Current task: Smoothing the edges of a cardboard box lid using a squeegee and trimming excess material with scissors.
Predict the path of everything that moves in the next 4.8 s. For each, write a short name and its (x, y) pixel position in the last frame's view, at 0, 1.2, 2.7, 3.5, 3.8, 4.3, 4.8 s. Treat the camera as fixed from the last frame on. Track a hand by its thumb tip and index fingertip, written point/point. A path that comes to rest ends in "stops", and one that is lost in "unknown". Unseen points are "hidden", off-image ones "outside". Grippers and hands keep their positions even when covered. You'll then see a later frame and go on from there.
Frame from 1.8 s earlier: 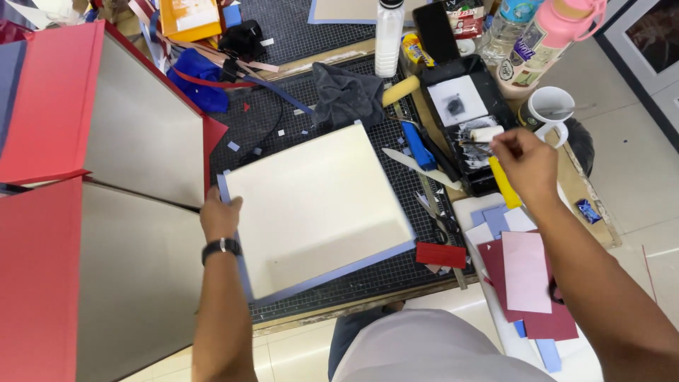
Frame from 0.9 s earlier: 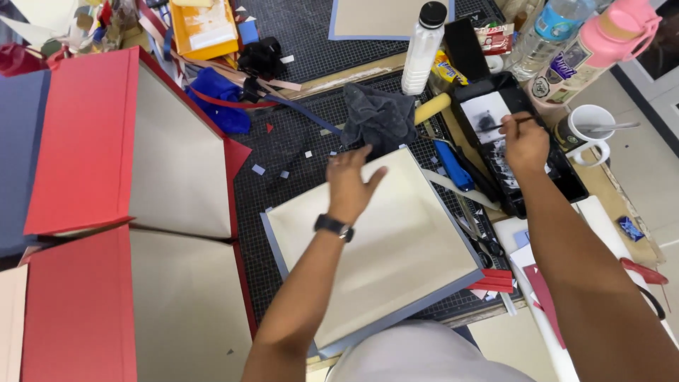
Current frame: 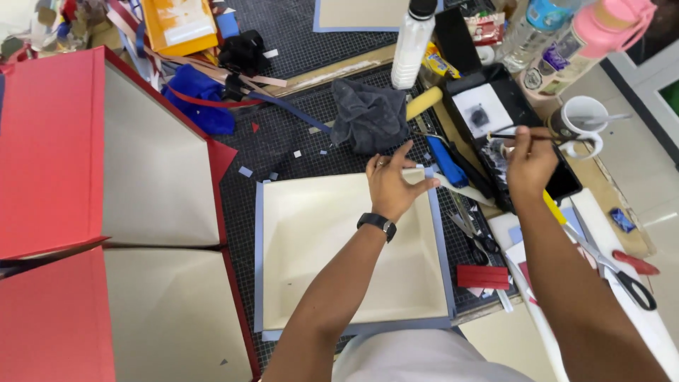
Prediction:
cream box lid with blue edges: (353, 253) (352, 251) (384, 235) stops
thin brown glue brush: (525, 137) (470, 176) (276, 238) (275, 228) (277, 225) (284, 218) (340, 199)
left hand: (437, 181)/(410, 143) (432, 180)/(407, 141) (280, 222)/(250, 198) stops
right hand: (523, 129)/(519, 137) (445, 163)/(444, 173) (272, 219)/(277, 220) (273, 212)/(278, 216) (273, 211)/(278, 214) (280, 202)/(284, 207) (336, 177)/(335, 181)

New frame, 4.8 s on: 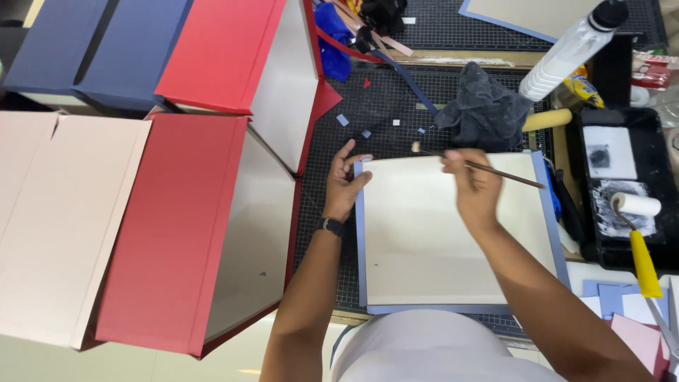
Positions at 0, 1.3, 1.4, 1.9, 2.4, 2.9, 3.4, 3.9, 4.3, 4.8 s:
cream box lid with blue edges: (458, 232) (465, 239) (465, 239) (456, 234) (415, 218) (412, 199) (404, 193) (396, 194) (406, 199) (405, 201)
thin brown glue brush: (480, 167) (620, 247) (623, 265) stops
red squeegee: (575, 315) (575, 315) (575, 315) (575, 315) (575, 315) (575, 315) (575, 315) (575, 315) (545, 311) (540, 304)
left hand: (373, 177)/(352, 141) (439, 96)/(465, 69) (432, 94)/(470, 54) (503, 90)/(501, 46) (519, 179)/(523, 173) (528, 203)/(536, 203) (516, 180)/(521, 178) (507, 167)/(511, 164) (520, 238)/(518, 236) (510, 269)/(504, 263)
right hand: (455, 153)/(451, 157) (645, 253)/(652, 236) (625, 247)/(627, 233) (549, 251)/(556, 243) (502, 266)/(506, 260) (467, 270)/(477, 266) (488, 255)/(493, 231) (497, 247)/(500, 232) (525, 314)/(538, 293) (517, 308)/(531, 294)

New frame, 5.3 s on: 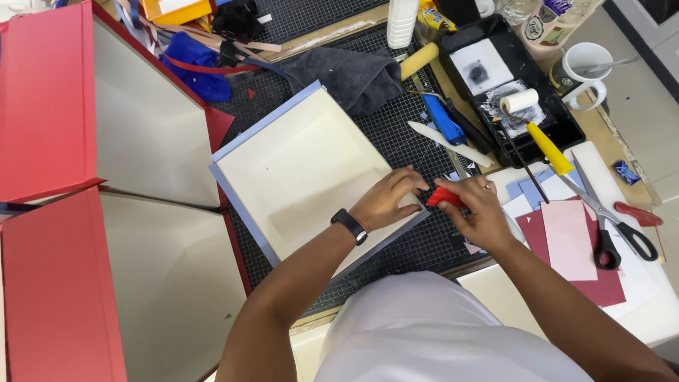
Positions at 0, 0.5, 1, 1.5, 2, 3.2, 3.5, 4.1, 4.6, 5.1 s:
cream box lid with blue edges: (318, 191) (319, 190) (318, 191) (318, 191) (318, 191) (322, 197) (325, 203) (330, 212) (334, 211) (337, 209)
red squeegee: (446, 197) (436, 197) (462, 189) (469, 209) (466, 212) (489, 222) (498, 222) (501, 217) (485, 186) (483, 181)
left hand: (422, 205)/(427, 189) (421, 207)/(433, 170) (404, 202)/(436, 182) (430, 209)/(430, 210) (422, 209)/(426, 206) (400, 176)/(395, 148) (404, 194)/(396, 165) (437, 172)/(426, 175) (445, 176)/(429, 183) (451, 177)/(435, 185)
right hand: (440, 205)/(438, 182) (434, 203)/(427, 186) (455, 196)/(458, 174) (464, 213)/(470, 195) (464, 217)/(469, 197) (479, 221)/(483, 198) (481, 220)/(484, 196) (482, 215)/(483, 191) (462, 179)/(468, 151) (459, 176)/(467, 146)

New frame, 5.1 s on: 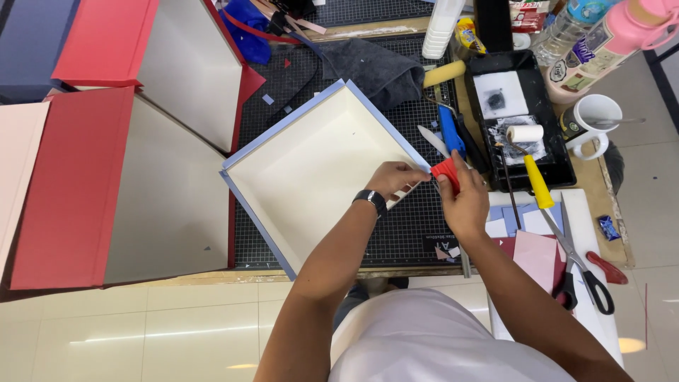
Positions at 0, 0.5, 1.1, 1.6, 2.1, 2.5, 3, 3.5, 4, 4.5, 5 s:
cream box lid with blue edges: (326, 179) (325, 176) (326, 176) (326, 177) (331, 163) (329, 163) (329, 163) (328, 157) (337, 151) (323, 170) (310, 175)
red squeegee: (446, 172) (442, 175) (433, 175) (471, 175) (460, 198) (483, 215) (483, 214) (483, 210) (471, 202) stops
left hand: (432, 176)/(417, 181) (424, 181)/(411, 171) (423, 200)/(414, 171) (421, 201)/(416, 174) (408, 219)/(410, 194) (410, 222)/(410, 196) (410, 225)/(410, 197) (280, 144)/(252, 124) (276, 118)/(243, 93) (328, 101)/(313, 68) (372, 138)/(391, 94)
right hand: (440, 178)/(454, 152) (438, 180)/(449, 155) (432, 181)/(440, 157) (466, 179)/(483, 156) (439, 214)/(436, 209) (423, 203)/(417, 203) (415, 205)/(419, 201) (415, 201)/(418, 200) (379, 230)/(383, 224) (463, 219)/(466, 211) (453, 218)/(463, 213)

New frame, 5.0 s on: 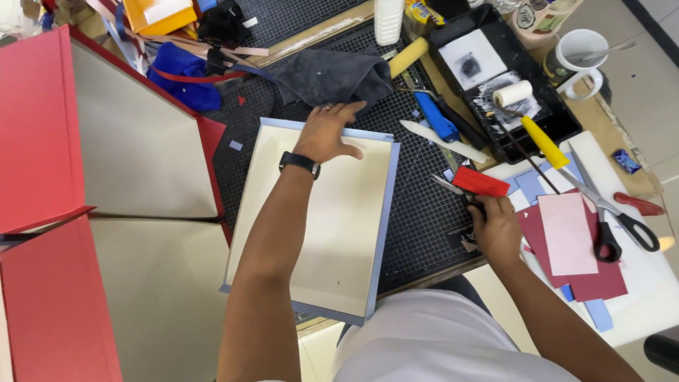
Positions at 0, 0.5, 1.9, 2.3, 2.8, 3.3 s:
cream box lid with blue edges: (311, 219) (303, 210) (298, 206) stops
small black-handled scissors: (465, 196) (460, 196) (431, 168) stops
left hand: (361, 158)/(365, 107) (399, 155)/(390, 136) (401, 173)/(394, 153) stops
right hand: (470, 208)/(478, 200) (471, 214)/(479, 202) (444, 190)/(449, 180) (447, 186)/(449, 180) (450, 187)/(452, 181) (444, 183)/(448, 178)

